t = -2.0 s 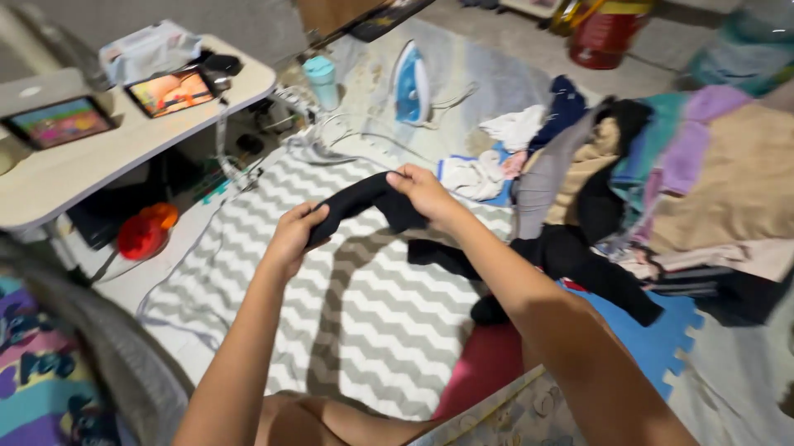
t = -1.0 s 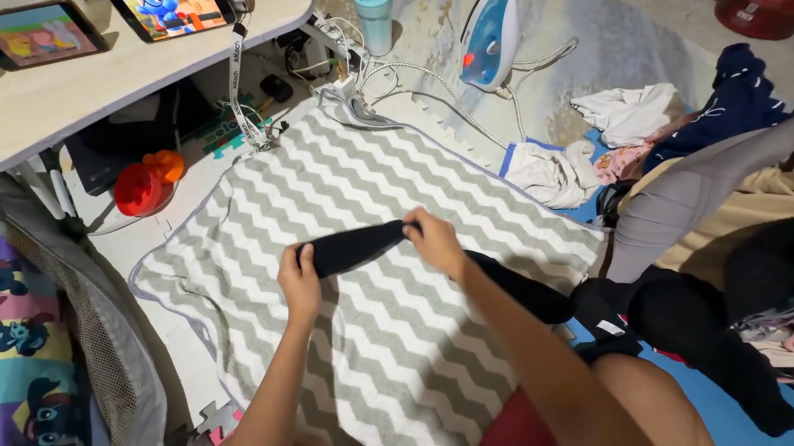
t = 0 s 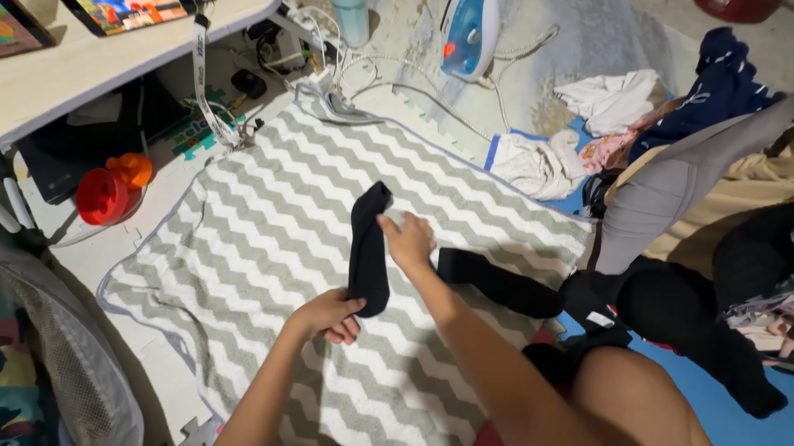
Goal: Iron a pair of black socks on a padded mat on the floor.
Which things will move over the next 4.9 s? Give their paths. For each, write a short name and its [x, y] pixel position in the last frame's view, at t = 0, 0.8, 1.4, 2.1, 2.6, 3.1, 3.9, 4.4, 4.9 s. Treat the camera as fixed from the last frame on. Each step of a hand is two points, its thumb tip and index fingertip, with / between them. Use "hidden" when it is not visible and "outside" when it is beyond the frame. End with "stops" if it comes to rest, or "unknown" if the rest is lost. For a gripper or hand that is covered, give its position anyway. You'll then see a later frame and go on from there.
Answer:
black sock: [366, 251] [366, 214] [365, 206] [385, 190] [385, 190] [350, 219] [327, 224] [333, 228] [338, 227]
blue and white iron: [469, 32] [469, 32] [469, 32] [477, 27] [474, 28] [437, 96] [357, 222] [372, 240] [375, 223]
left hand: [358, 291]/[353, 300] [294, 212]/[283, 208] [323, 220]/[321, 203] [423, 156]/[416, 153] [443, 161]/[438, 157] [367, 230]/[368, 216] [337, 241]/[318, 241] [322, 237]/[308, 234] [316, 242]/[302, 239]
right hand: [380, 219]/[404, 213] [357, 185]/[366, 179] [383, 204]/[401, 187] [478, 63]/[513, 42] [474, 56]/[496, 39] [453, 104]/[463, 66] [338, 212]/[354, 184] [354, 232]/[367, 202] [357, 209]/[368, 180]

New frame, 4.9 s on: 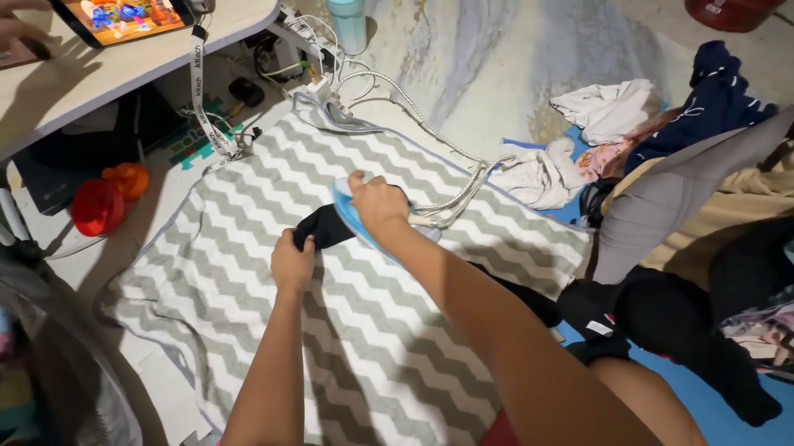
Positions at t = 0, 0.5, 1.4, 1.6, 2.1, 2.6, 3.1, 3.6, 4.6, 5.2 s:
black sock: [333, 222] [331, 226] [322, 224] [321, 226] [353, 215] [322, 224] [314, 227] [304, 227] [311, 233] [336, 220]
blue and white iron: [368, 216] [375, 228] [357, 212] [348, 212] [410, 201] [381, 210] [375, 212] [365, 211] [352, 211] [399, 191]
left hand: [310, 236]/[297, 233] [317, 241]/[306, 235] [314, 235]/[312, 232] [314, 236]/[302, 230] [308, 233]/[307, 232] [306, 233]/[306, 230] [283, 228]/[288, 231] [290, 219]/[289, 234] [290, 228]/[291, 233] [291, 215]/[292, 235]
right hand: [351, 201]/[361, 173] [356, 206]/[370, 181] [345, 195]/[347, 172] [338, 185]/[339, 164] [403, 180]/[406, 155] [360, 219]/[369, 192] [352, 215]/[358, 191] [336, 218]/[349, 196] [311, 201]/[329, 187] [371, 195]/[394, 171]

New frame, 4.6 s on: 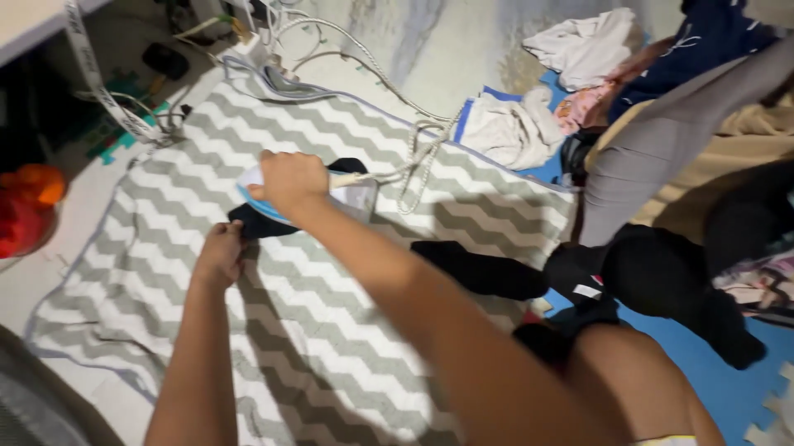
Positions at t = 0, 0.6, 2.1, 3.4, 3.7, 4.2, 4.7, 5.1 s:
black sock: [263, 221] [288, 205] [268, 217] [269, 212] [267, 213] [267, 213] [313, 189] [313, 194]
blue and white iron: [301, 196] [353, 171] [315, 227] [328, 212] [315, 212] [313, 208] [408, 177] [431, 126]
left hand: [237, 219]/[239, 224] [231, 206]/[238, 228] [252, 225]/[246, 235] [247, 221]/[251, 226] [248, 224]/[251, 232] [253, 224]/[252, 228] [254, 228]/[235, 218] [290, 196]/[274, 191]
right hand: [250, 190]/[271, 169] [319, 177]/[345, 144] [283, 205]/[302, 192] [287, 207]/[312, 187] [277, 198]/[306, 182] [272, 193]/[298, 181] [374, 147]/[398, 139] [428, 100]/[455, 118]

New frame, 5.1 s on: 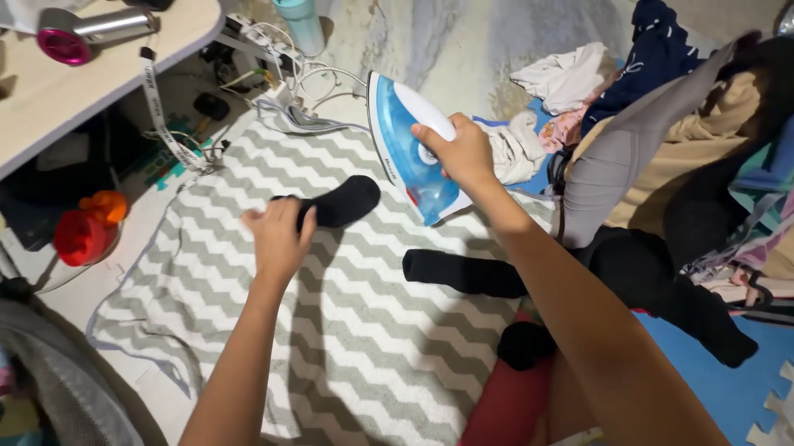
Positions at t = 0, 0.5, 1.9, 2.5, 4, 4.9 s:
black sock: [328, 207] [303, 210] [285, 282] [288, 280] [273, 294] [286, 274]
blue and white iron: [418, 149] [399, 139] [310, 259] [316, 254] [282, 278] [311, 263]
left hand: [309, 208]/[297, 204] [272, 240]/[256, 239] [261, 289]/[248, 287] [280, 299]/[254, 292] [246, 311]/[253, 312] [262, 293]/[252, 303]
right hand: [413, 128]/[439, 142] [390, 125]/[425, 126] [275, 256]/[298, 235] [283, 254]/[304, 225] [246, 264]/[284, 241] [279, 258]/[305, 234]

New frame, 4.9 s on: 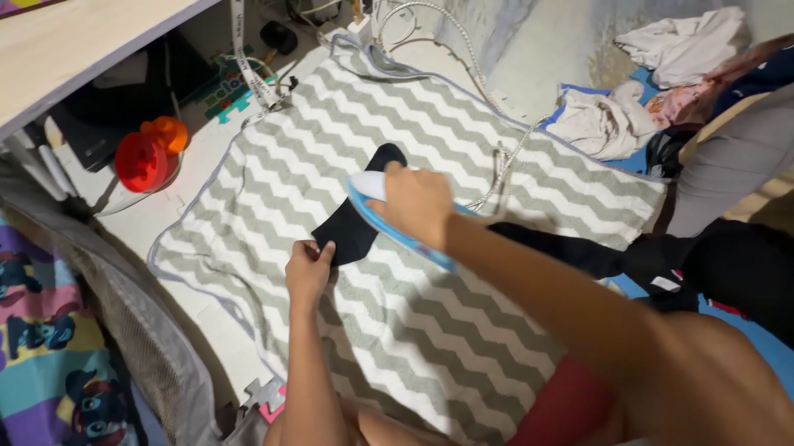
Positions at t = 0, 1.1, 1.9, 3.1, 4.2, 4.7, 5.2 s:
black sock: [354, 225] [348, 236] [354, 224] [378, 94] [361, 207] [351, 236] [343, 239]
blue and white iron: [399, 217] [382, 203] [391, 191] [502, 124] [390, 255] [387, 207] [399, 233]
left hand: [329, 242]/[317, 250] [326, 242]/[318, 248] [322, 241]/[319, 246] [342, 133]/[343, 112] [321, 262]/[303, 255] [321, 268]/[306, 251] [318, 266]/[300, 242]
right hand: [368, 206]/[397, 185] [358, 187]/[362, 183] [364, 184]/[373, 168] [482, 83]/[517, 85] [362, 251]/[377, 226] [360, 199]/[374, 176] [373, 221]/[395, 195]

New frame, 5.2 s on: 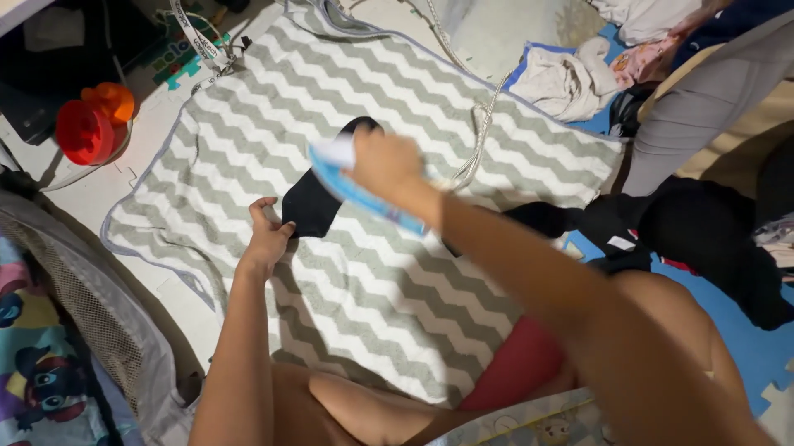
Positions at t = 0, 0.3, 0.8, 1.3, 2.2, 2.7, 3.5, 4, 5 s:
black sock: [318, 196] [312, 197] [316, 187] [326, 177] [339, 135] [372, 70] [301, 66] [252, 75] [250, 89]
black sock: [527, 219] [527, 219] [527, 219] [527, 219] [527, 219] [527, 219] [527, 219] [527, 219] [441, 171]
blue and white iron: [370, 183] [353, 175] [361, 165] [372, 145] outside outside outside stops
left hand: [293, 224]/[273, 200] [291, 222]/[272, 201] [295, 222]/[274, 203] [294, 222]/[274, 202] [310, 129]/[296, 121] [350, 41]/[348, 24] [225, 57]/[217, 44] [249, 118]/[218, 91] [367, 174]/[373, 165]
right hand: [343, 173]/[365, 145] [326, 165]/[341, 149] [332, 163]/[348, 143] [346, 139]/[359, 118] outside outside [370, 54]/[364, 45] [307, 89]/[294, 63] [463, 160]/[455, 150]

